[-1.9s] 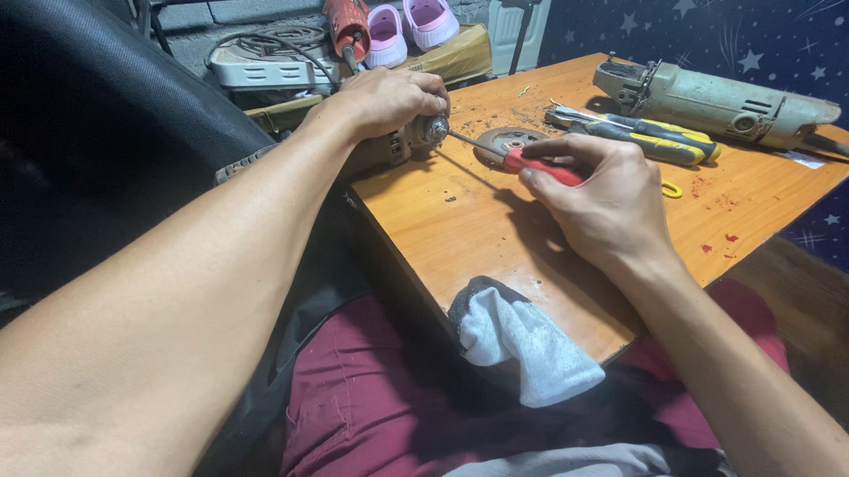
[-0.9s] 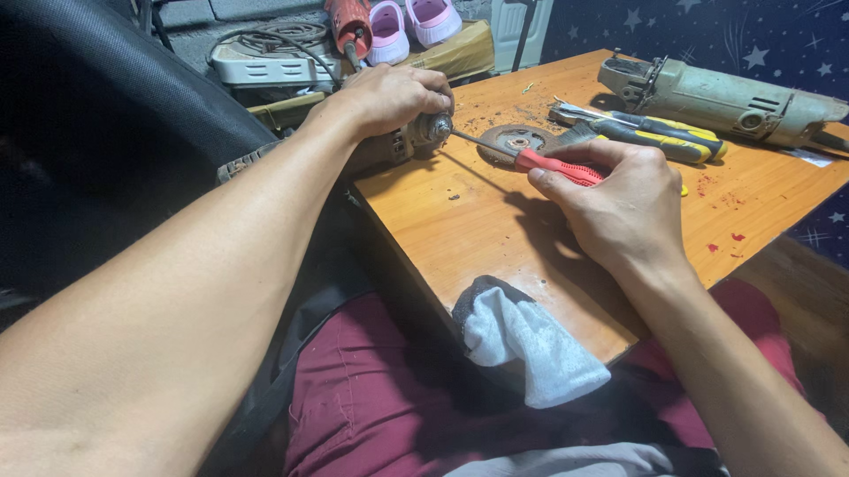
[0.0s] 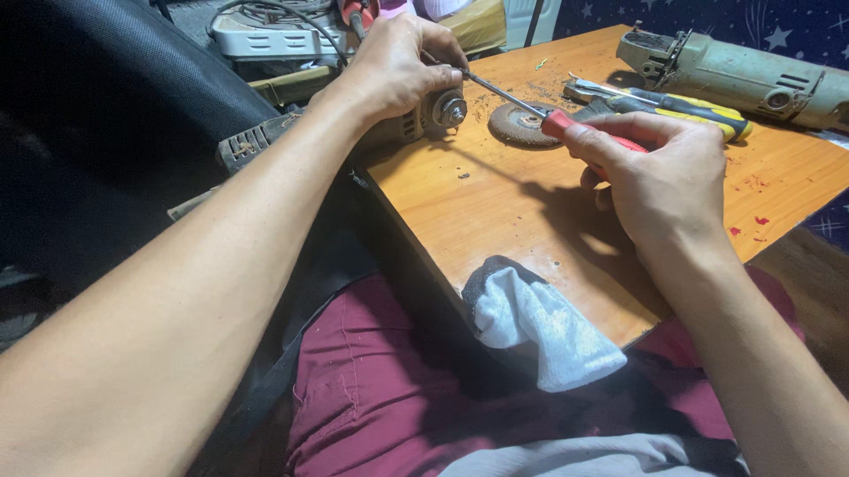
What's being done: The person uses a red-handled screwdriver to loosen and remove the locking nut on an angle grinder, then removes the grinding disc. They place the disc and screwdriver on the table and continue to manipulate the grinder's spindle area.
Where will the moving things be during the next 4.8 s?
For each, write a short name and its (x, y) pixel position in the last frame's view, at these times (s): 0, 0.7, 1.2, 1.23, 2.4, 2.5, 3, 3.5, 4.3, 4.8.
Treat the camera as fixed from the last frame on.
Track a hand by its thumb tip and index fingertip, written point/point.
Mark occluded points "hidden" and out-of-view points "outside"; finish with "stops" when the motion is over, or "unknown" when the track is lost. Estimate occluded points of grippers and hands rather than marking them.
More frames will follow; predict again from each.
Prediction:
angle grinder with yellow label: (371, 134) (317, 122) (385, 115) (384, 117) (322, 107) (321, 106) (342, 88) (342, 88) (342, 88) (354, 90)
red-handled screwdriver: (556, 123) (561, 117) (588, 93) (585, 96) (590, 36) (592, 29) (647, 25) (714, 55) (677, 40) (555, 103)
left hand: (460, 77)/(466, 62) (458, 75)/(460, 58) (454, 60)/(456, 48) (453, 61)/(456, 48) (450, 50)/(446, 55) (457, 45)/(456, 55) (463, 58)/(473, 41) (601, 134)/(606, 123) (589, 132)/(590, 116) (398, 118)/(347, 68)
right hand: (564, 131)/(573, 133) (593, 118)/(574, 143) (583, 119)/(568, 113) (587, 120)/(570, 119) (549, 135)/(560, 124) (549, 135)/(558, 120) (600, 105)/(610, 125) (669, 111)/(686, 104) (624, 111)/(644, 89) (533, 158)/(548, 143)

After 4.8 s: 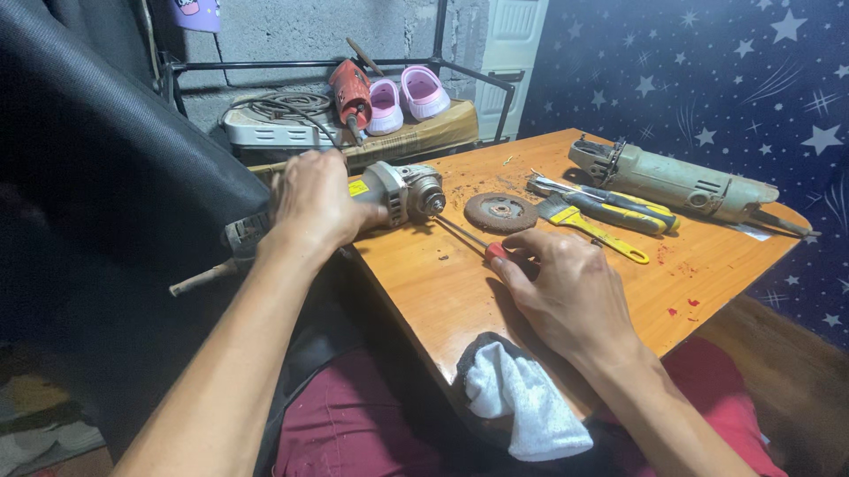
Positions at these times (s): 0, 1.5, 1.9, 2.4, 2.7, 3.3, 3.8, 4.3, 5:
angle grinder with yellow label: (348, 204) (382, 213) stops
red-handled screwdriver: (495, 250) (472, 269) stops
left hand: (381, 215)/(339, 173) (402, 251)/(395, 186) (408, 244)/(395, 180) (407, 246)/(393, 181) (406, 248)/(394, 187) (401, 243)/(394, 187) (399, 246)/(402, 179) stops
right hand: (493, 257)/(506, 243) (491, 227)/(493, 226) (477, 229)/(473, 204) (472, 230)/(470, 206) (471, 231)/(472, 207) (458, 218)/(484, 187) (459, 217)/(477, 184) (454, 225)/(476, 185) (479, 211)/(475, 184)

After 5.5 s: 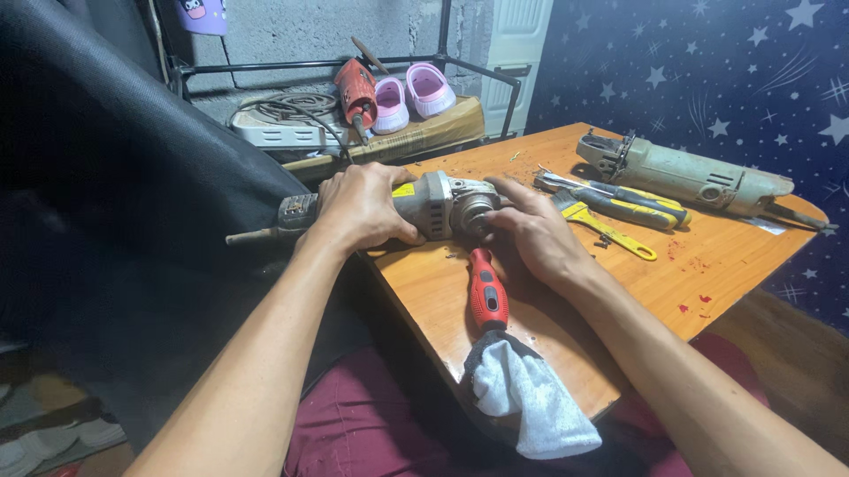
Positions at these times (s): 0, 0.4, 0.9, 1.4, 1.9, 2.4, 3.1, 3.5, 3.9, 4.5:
gray and yellow flathead screwdriver: (616, 191) (616, 191) (616, 191) (616, 191) (616, 191) (616, 191) (619, 195) (623, 183) (575, 194) (532, 237)
left hand: (416, 244)/(414, 180) (417, 245)/(415, 182) (417, 241)/(414, 181) (417, 242)/(412, 180) (413, 242)/(407, 178) (416, 241)/(408, 179) (415, 241)/(407, 180) (417, 243)/(407, 180) (420, 243)/(410, 178) (395, 218)/(431, 168)
right hand: (489, 210)/(483, 175) (482, 222)/(486, 182) (507, 211)/(497, 183) (529, 209)/(532, 188) (597, 188)/(611, 172) (631, 212)/(622, 197) (625, 206)/(628, 202) (627, 189)/(626, 187) (565, 188)/(571, 197) (521, 241)/(534, 224)

